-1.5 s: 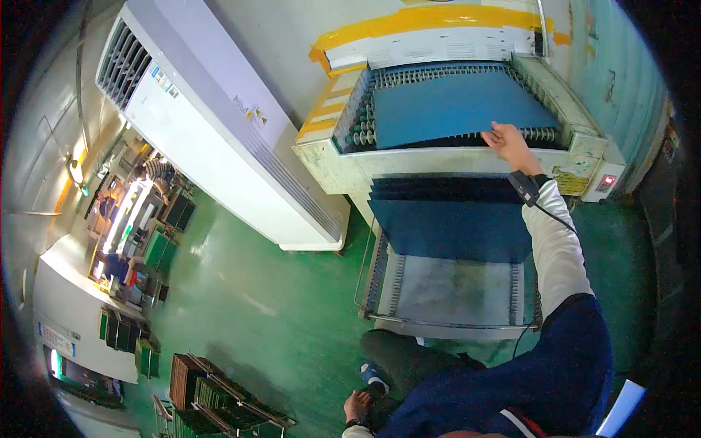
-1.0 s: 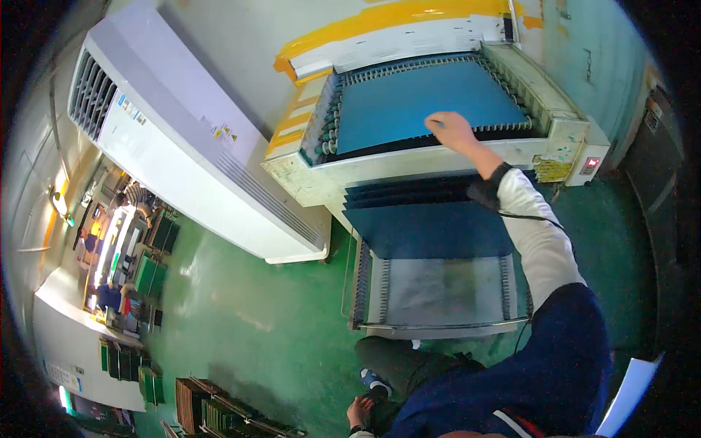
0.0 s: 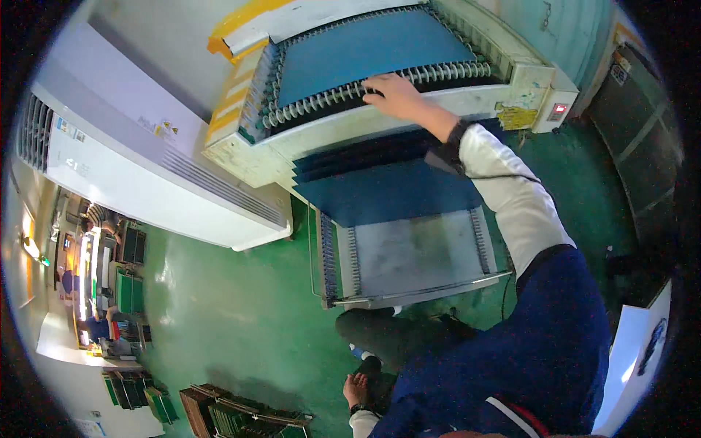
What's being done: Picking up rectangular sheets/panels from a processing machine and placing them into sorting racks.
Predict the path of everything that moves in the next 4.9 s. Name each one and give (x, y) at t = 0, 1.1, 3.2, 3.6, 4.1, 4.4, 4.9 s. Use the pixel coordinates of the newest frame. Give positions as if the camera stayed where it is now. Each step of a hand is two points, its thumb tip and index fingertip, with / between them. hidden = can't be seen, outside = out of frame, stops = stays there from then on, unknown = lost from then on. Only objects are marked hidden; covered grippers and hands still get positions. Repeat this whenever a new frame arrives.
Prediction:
right hand: (366, 100)/(366, 85) (395, 180)/(397, 171) (399, 175)/(401, 160) stops

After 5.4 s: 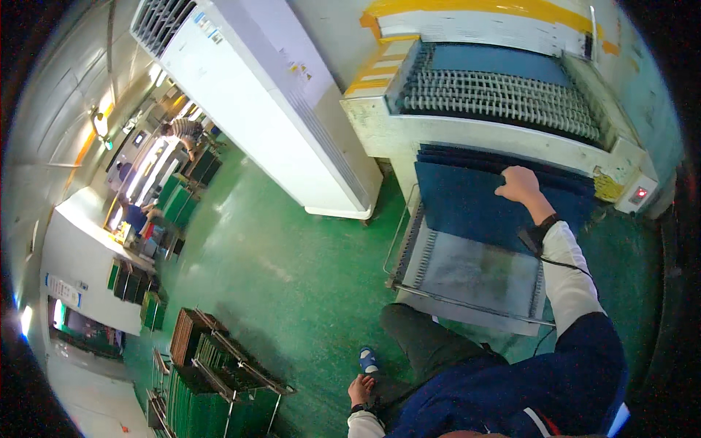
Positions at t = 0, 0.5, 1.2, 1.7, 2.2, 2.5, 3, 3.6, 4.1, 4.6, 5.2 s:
blue rectangular panel: (495, 208) (484, 210) (486, 222) (483, 206) (498, 203) (475, 140) (502, 86) (515, 105) (511, 99) (500, 93) (500, 93)
left hand: (358, 374)/(364, 374) (362, 374)/(365, 373) (363, 370)/(367, 372) (367, 361)/(371, 362) (362, 362)/(365, 364) (359, 372)/(363, 373) stops
right hand: (501, 192)/(509, 182) (503, 191)/(509, 172) (501, 189)/(507, 170) (510, 170)/(509, 150) (534, 148)/(531, 129) (537, 113)/(538, 103) (561, 118)/(557, 117) (532, 131)/(528, 139) (529, 125)/(520, 132) (514, 139)/(511, 150) (501, 189)/(503, 177)

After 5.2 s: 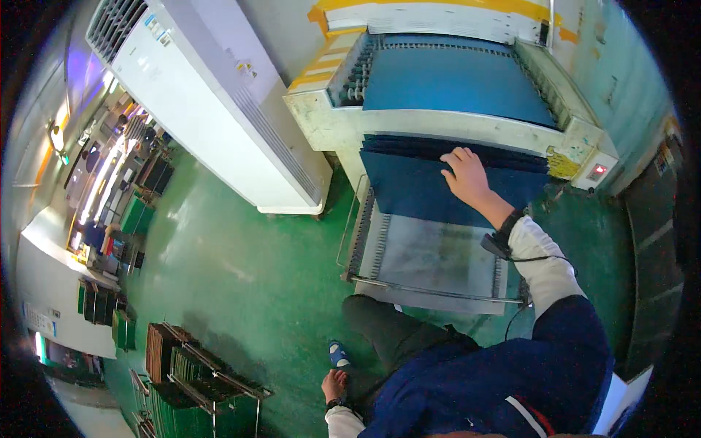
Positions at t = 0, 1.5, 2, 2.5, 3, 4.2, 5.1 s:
blue rectangular panel: (449, 191) (432, 189) stops
right hand: (442, 173)/(443, 162) (448, 169)/(450, 147) stops

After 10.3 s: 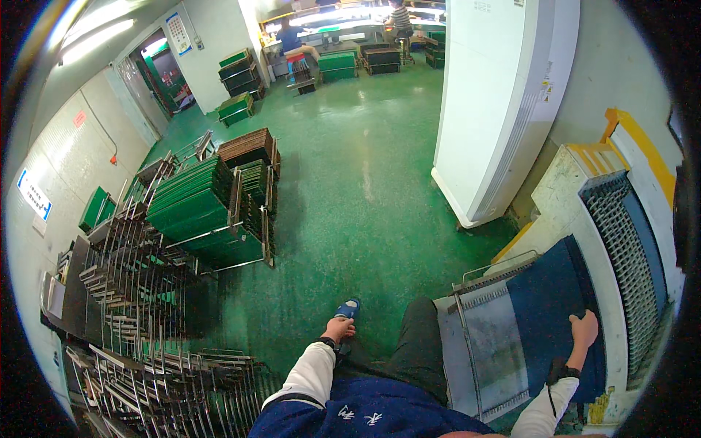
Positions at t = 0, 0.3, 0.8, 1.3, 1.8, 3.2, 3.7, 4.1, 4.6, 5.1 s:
blue rectangular panel: (554, 320) (553, 320) (553, 319) (563, 322) (621, 301) (644, 279) (645, 272) (642, 259) stops
right hand: (574, 320)/(589, 313) (573, 321)/(588, 312) (573, 320)/(589, 311) (570, 318)/(580, 316) (645, 295)/(658, 282) (615, 289)/(624, 285) (619, 281)/(626, 278) (605, 292)/(614, 286) (576, 310)/(584, 307) (576, 320)/(584, 315)

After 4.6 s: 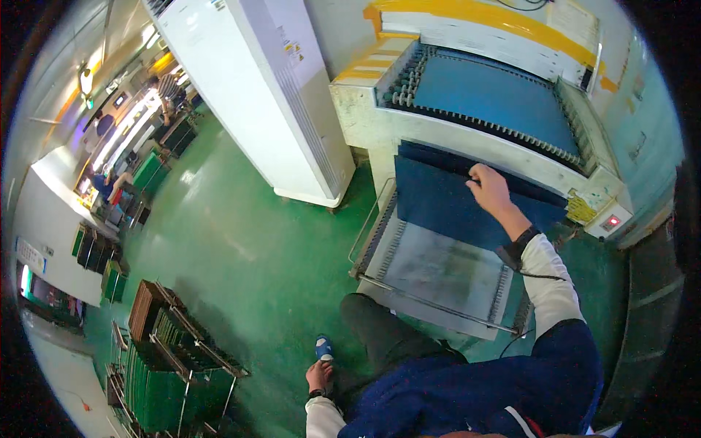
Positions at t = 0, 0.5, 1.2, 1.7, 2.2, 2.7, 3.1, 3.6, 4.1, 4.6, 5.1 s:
right hand: (469, 187)/(474, 178) (480, 189)/(484, 178) (477, 187)/(484, 172) stops

